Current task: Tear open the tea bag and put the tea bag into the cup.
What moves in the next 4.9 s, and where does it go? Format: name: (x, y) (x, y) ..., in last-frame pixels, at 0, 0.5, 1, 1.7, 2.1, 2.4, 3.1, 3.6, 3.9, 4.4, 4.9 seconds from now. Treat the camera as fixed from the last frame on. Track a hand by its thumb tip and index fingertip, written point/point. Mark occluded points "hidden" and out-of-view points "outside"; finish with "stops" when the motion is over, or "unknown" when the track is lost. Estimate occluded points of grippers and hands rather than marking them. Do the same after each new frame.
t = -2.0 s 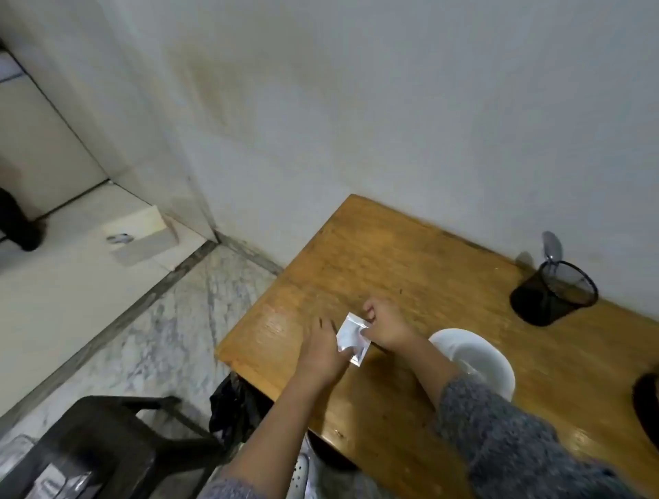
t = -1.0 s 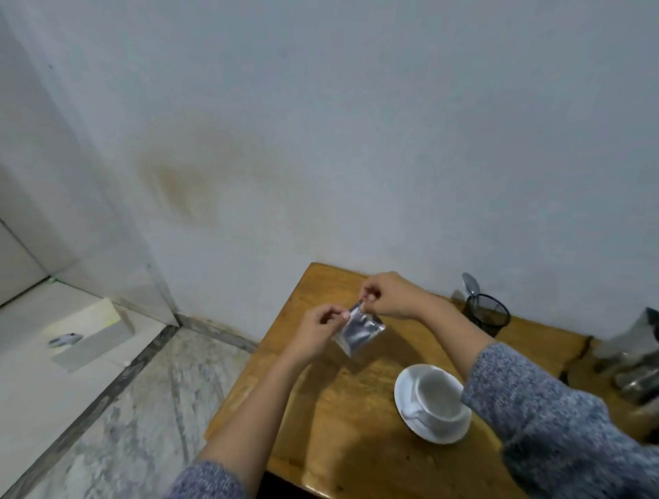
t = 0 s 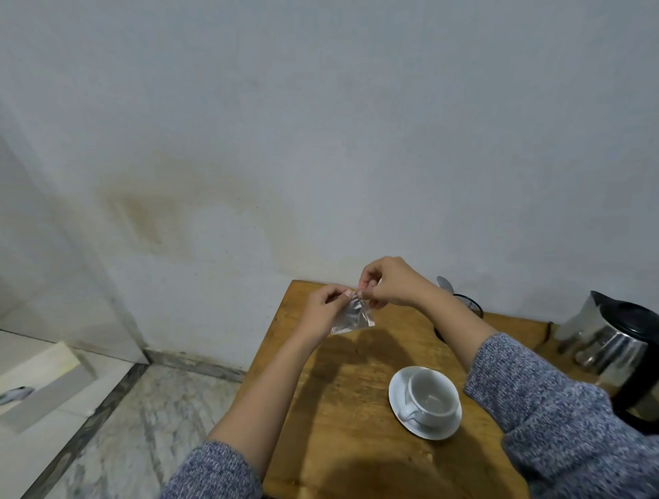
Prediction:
silver foil tea sachet: (353, 316) (342, 319) (338, 319) (281, 293) (267, 337) (263, 350) (346, 313) (456, 333) (462, 368) (449, 381) (443, 382)
narrow foil sachet strip: hidden hidden hidden (322, 339) (322, 403) (310, 411) stops
left hand: (350, 292)/(355, 295) (344, 295)/(347, 299) (338, 297)/(345, 300) (274, 275)/(280, 279) (260, 319)/(267, 321) (258, 333)/(263, 334) (340, 295)/(345, 298) (440, 322)/(446, 321) (454, 363)/(455, 343) (435, 372)/(434, 372) (433, 378)/(433, 378)
right hand: (365, 292)/(365, 293) (351, 297)/(348, 300) (348, 299)/(340, 303) (321, 332)/(319, 336) (337, 388)/(327, 390) (328, 400)/(321, 399) (342, 342)/(353, 330) (461, 347)/(465, 347) (474, 370)/(476, 367) (449, 362)/(442, 361) (449, 373)/(447, 376)

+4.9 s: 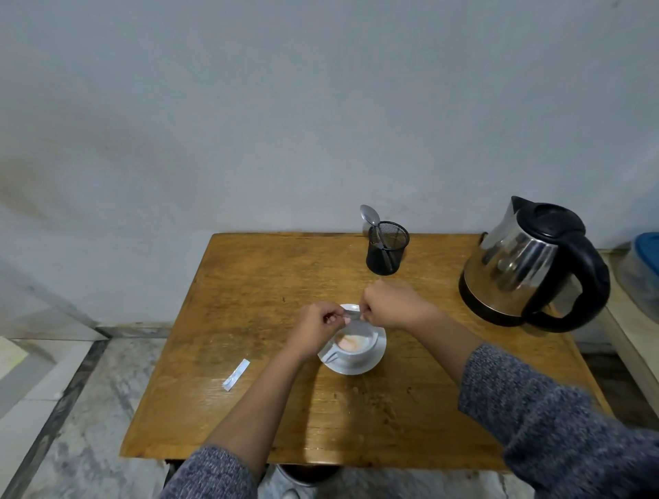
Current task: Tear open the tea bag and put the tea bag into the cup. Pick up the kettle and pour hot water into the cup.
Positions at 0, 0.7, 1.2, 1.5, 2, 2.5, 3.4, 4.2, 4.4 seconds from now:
silver foil tea sachet: (355, 322) (350, 319) (350, 320) (347, 315) (266, 339) (268, 371) (261, 367) stops
steel electric kettle: (526, 264) (526, 264) (526, 264) (526, 264) (526, 264) (526, 264) (526, 264) (519, 253) (508, 230)
left hand: (348, 319)/(349, 319) (342, 316)/(342, 315) (341, 318)/(340, 318) (337, 312)/(338, 312) (254, 344)/(252, 329) (251, 383)/(250, 356) (300, 363)/(302, 351) (330, 339)/(342, 338) (329, 339)/(337, 339)
right hand: (362, 311)/(362, 314) (358, 315)/(361, 319) (359, 319)/(363, 324) (358, 313)/(360, 315) (276, 346)/(269, 341) (271, 375)/(268, 365) (620, 267)/(614, 257) (618, 254)/(591, 266) (617, 212)/(586, 242)

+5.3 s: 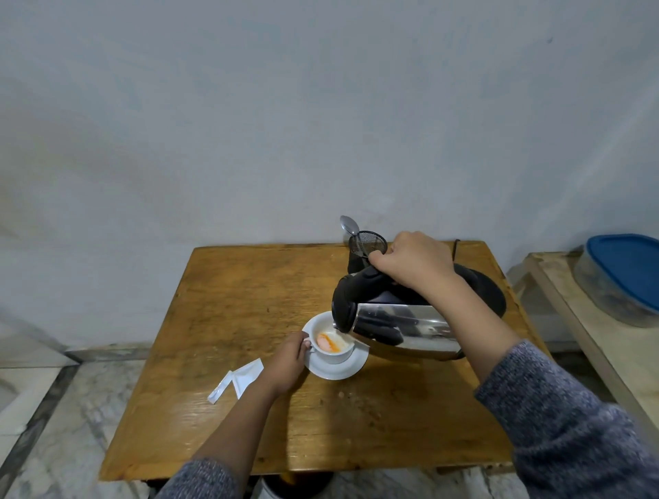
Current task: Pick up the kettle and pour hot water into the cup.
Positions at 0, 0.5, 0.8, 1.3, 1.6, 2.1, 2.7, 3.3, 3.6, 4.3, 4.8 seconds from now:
right hand: (374, 250)/(396, 265) (360, 254)/(377, 264) (359, 252)/(376, 260) (366, 249)/(383, 258) (368, 251)/(385, 259) (372, 252)/(390, 261) (372, 251)/(389, 256) (372, 250)/(388, 258) stops

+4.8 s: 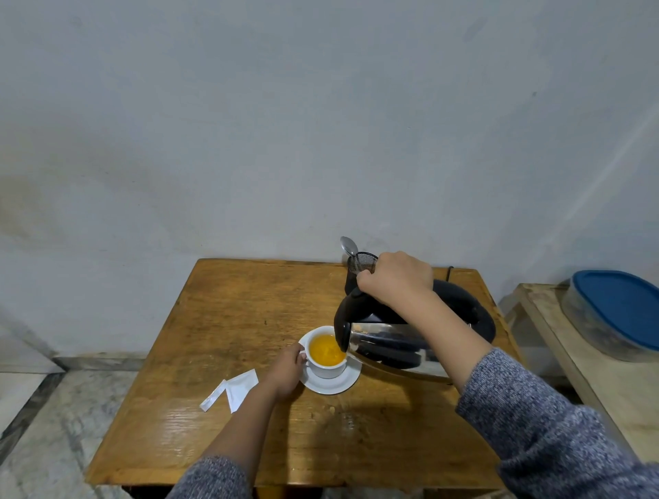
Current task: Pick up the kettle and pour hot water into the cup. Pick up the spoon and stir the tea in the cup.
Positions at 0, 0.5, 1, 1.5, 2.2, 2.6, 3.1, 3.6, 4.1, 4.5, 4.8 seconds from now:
steel electric kettle: (399, 333) (405, 341) (437, 323) (487, 292) stops
metal spoon: (355, 258) (355, 258) (355, 258) (355, 258) (355, 258) (355, 258) (355, 258) (356, 256) (329, 256) (348, 336) (343, 339)
right hand: (367, 269)/(380, 277) (381, 269)/(396, 283) (499, 268)/(488, 286) (564, 292)/(547, 302) (554, 299)/(535, 306) (511, 269)/(509, 256) (372, 265)/(365, 266) (367, 265)/(362, 268) (347, 253)/(338, 256) (365, 327)/(363, 331) (357, 318)/(355, 325)

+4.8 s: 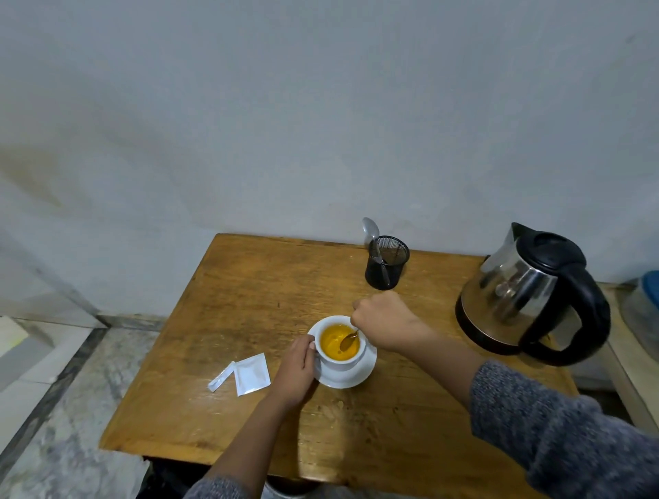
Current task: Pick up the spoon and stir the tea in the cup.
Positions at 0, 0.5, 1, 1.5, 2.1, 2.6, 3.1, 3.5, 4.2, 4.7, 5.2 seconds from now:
metal spoon: (355, 335) (341, 341) (350, 340) (333, 334) (337, 344) (345, 335) (338, 335) (337, 345) (351, 334) (357, 351) (380, 301)
right hand: (372, 314)/(369, 321) (352, 317)/(350, 328) (363, 326)/(360, 325) (323, 323)/(323, 328) (331, 332)/(332, 339) (343, 320)/(339, 322) (332, 315)/(330, 317) (332, 325)/(331, 328) (354, 332)/(350, 334) (365, 356)/(359, 356) (404, 293)/(398, 293)

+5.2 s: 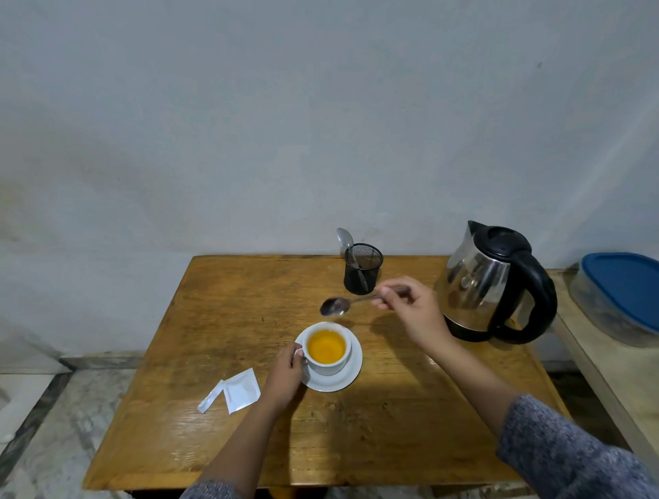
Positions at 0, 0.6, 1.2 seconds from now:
metal spoon: (360, 299) (392, 349) (387, 356)
left hand: (303, 350)/(310, 349) (301, 350)/(309, 351) (296, 350)/(300, 336)
right hand: (381, 290)/(375, 290) (400, 366)/(394, 359) (389, 387)/(385, 373)

